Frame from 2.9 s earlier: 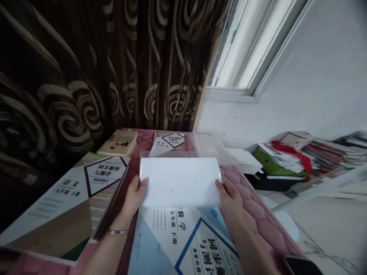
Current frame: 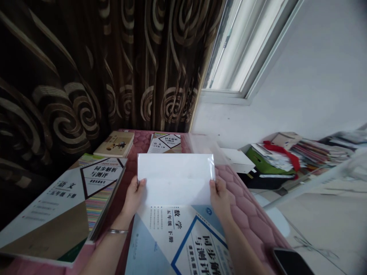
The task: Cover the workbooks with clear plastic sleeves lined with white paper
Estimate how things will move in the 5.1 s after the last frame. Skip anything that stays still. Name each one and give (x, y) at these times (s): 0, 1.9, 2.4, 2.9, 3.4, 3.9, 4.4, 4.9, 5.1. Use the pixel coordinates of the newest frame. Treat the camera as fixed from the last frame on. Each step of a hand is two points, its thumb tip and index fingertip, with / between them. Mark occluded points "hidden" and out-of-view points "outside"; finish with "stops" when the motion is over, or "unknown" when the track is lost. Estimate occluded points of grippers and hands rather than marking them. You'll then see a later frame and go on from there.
blue and white math workbook: (177, 214) (172, 225) (172, 224) (170, 221) (172, 221) (171, 216) stops
clear plastic book sleeve: (175, 168) (170, 178) (171, 177) (170, 176) stops
right hand: (212, 181)/(212, 187) (202, 184)/(203, 183) (201, 183)/(203, 184) (191, 182)/(189, 174) (173, 189)/(175, 178) (169, 182)/(172, 175) (179, 176)/(183, 169) (185, 176)/(189, 169) (184, 176)/(189, 169)

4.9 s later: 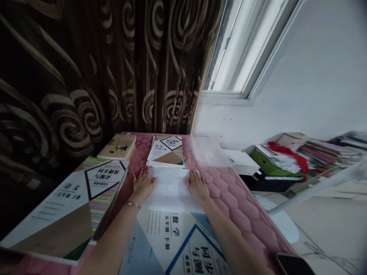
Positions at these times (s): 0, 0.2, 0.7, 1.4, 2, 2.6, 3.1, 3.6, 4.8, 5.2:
left hand: (154, 177)/(148, 168) (157, 177)/(153, 166) (174, 181)/(172, 169) (152, 176)/(147, 167) (153, 194)/(153, 183) (154, 195)/(152, 183) (154, 196)/(152, 183) (152, 194)/(152, 183) (210, 203)/(200, 186) (210, 202)/(201, 186)
right hand: (186, 178)/(190, 171) (185, 178)/(190, 171) (173, 175)/(178, 169) (190, 176)/(195, 170) (161, 182)/(161, 174) (146, 174)/(146, 173) (145, 169)/(147, 170) (197, 191)/(194, 187) (198, 172)/(205, 175) (199, 176)/(206, 179)

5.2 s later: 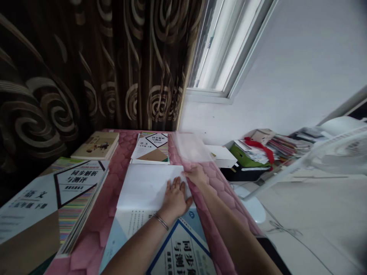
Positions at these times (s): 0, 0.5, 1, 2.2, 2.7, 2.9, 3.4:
blue and white math workbook: (155, 218) (156, 218) (156, 216) (161, 217) (172, 217) (164, 220) (158, 222)
clear plastic book sleeve: (156, 174) (155, 174) (155, 174) (158, 175) (140, 179) (119, 207) (108, 217)
left hand: (192, 198)/(184, 182) (192, 198)/(184, 182) (192, 198)/(184, 182) (150, 174)/(148, 166) (137, 178)/(135, 173) (122, 203)/(123, 198) (106, 216)/(107, 211)
right hand: (183, 172)/(190, 175) (184, 175)/(189, 178) (181, 165)/(187, 169) unknown

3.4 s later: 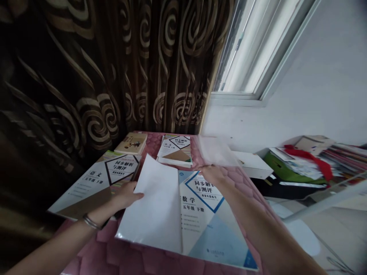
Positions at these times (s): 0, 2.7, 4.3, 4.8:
blue and white math workbook: (182, 211) (203, 209) (194, 209) (191, 208)
left hand: (142, 196)/(142, 193) (174, 183)/(173, 175) unknown
right hand: (202, 173)/(198, 172) (223, 192)/(215, 184) (214, 191)/(212, 195) (210, 193)/(211, 190)

